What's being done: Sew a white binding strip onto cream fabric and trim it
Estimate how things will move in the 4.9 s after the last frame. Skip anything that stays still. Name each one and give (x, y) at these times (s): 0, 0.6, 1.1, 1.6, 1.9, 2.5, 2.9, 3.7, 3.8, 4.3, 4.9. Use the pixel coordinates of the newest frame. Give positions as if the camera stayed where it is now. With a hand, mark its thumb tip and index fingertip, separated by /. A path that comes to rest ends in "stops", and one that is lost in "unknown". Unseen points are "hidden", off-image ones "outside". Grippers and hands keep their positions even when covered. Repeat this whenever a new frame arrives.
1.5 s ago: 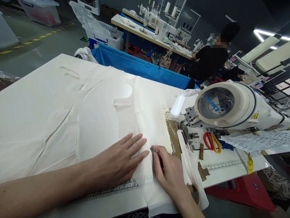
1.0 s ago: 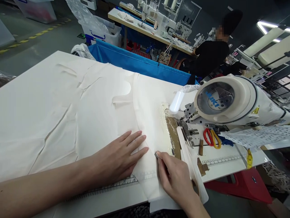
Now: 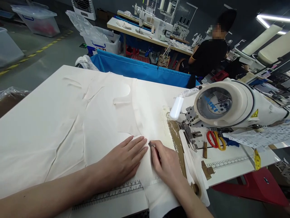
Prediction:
cream fabric piece with white binding: (100, 126) (101, 124) (101, 123) (100, 122) (97, 124) (95, 122) stops
small flat metal tool: (150, 144) (158, 151) (154, 150) (161, 158) (154, 148) (145, 135) (157, 136) (152, 144) (155, 148) (148, 143) (148, 140)
left hand: (140, 161)/(148, 150) (139, 162)/(149, 150) (141, 171)/(152, 155) (139, 161)/(148, 149) (137, 151)/(145, 140) (138, 152)/(144, 140) (137, 152)/(144, 140) (137, 157)/(147, 145) (137, 157)/(147, 146) (136, 148)/(142, 138) (137, 155)/(145, 142)
right hand: (154, 147)/(149, 146) (163, 154)/(158, 152) (157, 153)/(152, 151) (164, 161)/(159, 160) (157, 150)/(152, 149) (148, 137)/(144, 137) (159, 138)/(156, 139) (156, 148)/(151, 148) (160, 153)/(155, 153) (152, 145)/(149, 146) (151, 142)/(147, 141)

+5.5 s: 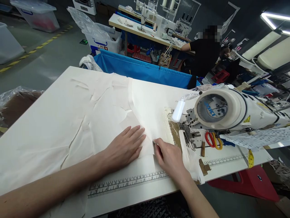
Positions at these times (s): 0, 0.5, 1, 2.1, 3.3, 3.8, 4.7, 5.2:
small flat metal tool: (154, 142) (152, 137) (158, 147) (146, 151) (145, 122) (142, 122) (147, 127) (150, 129)
left hand: (141, 148)/(146, 138) (142, 151)/(149, 142) (141, 152)/(148, 142) (134, 134)/(136, 124) (134, 136)/(137, 123) (136, 138)/(140, 126) (139, 140)/(145, 130) (138, 139)/(145, 130)
right hand: (157, 145)/(154, 147) (155, 139)/(151, 139) (160, 149)/(156, 149) (150, 153)/(144, 152) (148, 123)/(145, 125) (145, 124)/(141, 124) (151, 128)/(147, 128) (154, 130)/(151, 132)

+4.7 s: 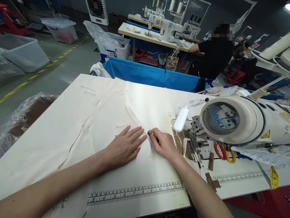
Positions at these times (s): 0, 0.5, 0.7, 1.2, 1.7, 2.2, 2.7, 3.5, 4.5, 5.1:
cream fabric piece with white binding: (103, 126) (103, 126) (102, 127) (105, 126) (106, 129) (104, 133) (103, 133) (106, 135) (104, 133) (105, 133)
small flat metal tool: (149, 134) (152, 136) (153, 134) (151, 136) (157, 141) (155, 138) (155, 140) (158, 140) (155, 131) (153, 129)
left hand: (140, 147)/(147, 137) (139, 147)/(147, 137) (139, 148)/(147, 137) (139, 147)/(149, 139) (139, 147)/(150, 138) (146, 156)/(152, 142) (146, 156)/(152, 142) (152, 158)/(156, 144) (148, 145)/(151, 134) (149, 145)/(152, 133)
right hand: (153, 135)/(149, 135) (156, 137)/(153, 139) (156, 136)/(153, 136) (154, 139)/(151, 138) (160, 145)/(158, 146) (158, 140)/(155, 139) (159, 144)/(156, 144) (160, 142)/(158, 141) (159, 132)/(155, 131) (156, 130)/(153, 130)

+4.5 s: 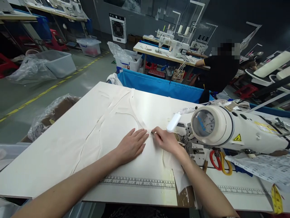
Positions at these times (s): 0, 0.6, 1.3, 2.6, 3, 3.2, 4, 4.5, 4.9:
cream fabric piece with white binding: (111, 128) (112, 128) (113, 129) (115, 133) (115, 133) (115, 133) (114, 134) (118, 125) (120, 130)
small flat metal tool: (153, 133) (151, 131) (159, 135) (162, 138) (162, 137) (161, 137) (168, 140) (187, 159) hidden
left hand: (145, 144)/(149, 135) (146, 144)/(150, 135) (145, 144)/(150, 135) (153, 147)/(157, 138) (155, 147)/(160, 139) (155, 147)/(159, 139) (155, 148)/(159, 140) (155, 133)/(158, 133) (155, 132)/(152, 137)
right hand: (156, 133)/(153, 133) (153, 132)/(151, 132) (162, 135)/(158, 136) (166, 138)/(162, 138) (165, 137)/(161, 136) (165, 138)/(161, 137) (171, 141)/(167, 142) (193, 160)/(187, 160) (217, 145)/(214, 149)

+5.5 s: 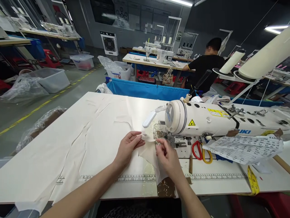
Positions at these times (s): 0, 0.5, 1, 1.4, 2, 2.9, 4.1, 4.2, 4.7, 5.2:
cream fabric piece with white binding: (97, 138) (99, 132) (101, 132) (100, 132) (100, 133) (98, 134) (99, 136) stops
left hand: (143, 135)/(141, 134) (144, 138)/(141, 136) (143, 138)/(140, 137) (143, 137)/(140, 135) (143, 138)/(142, 134) (142, 137)/(137, 127) (144, 138)/(141, 128) (145, 139)/(145, 132) (148, 140)/(150, 141) (149, 142)/(150, 144)
right hand: (157, 147)/(155, 143) (148, 140)/(148, 141) (149, 141)/(148, 142) (151, 142)/(149, 140) (151, 143)/(148, 148) (149, 145)/(148, 147) (146, 155)/(142, 159) (147, 157)/(142, 159) (130, 180)/(123, 189) (151, 192)/(140, 205)

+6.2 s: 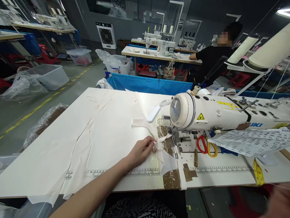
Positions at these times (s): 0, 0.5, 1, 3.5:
left hand: (154, 143)/(156, 144) (150, 136)/(150, 138) (156, 140)/(153, 142) unknown

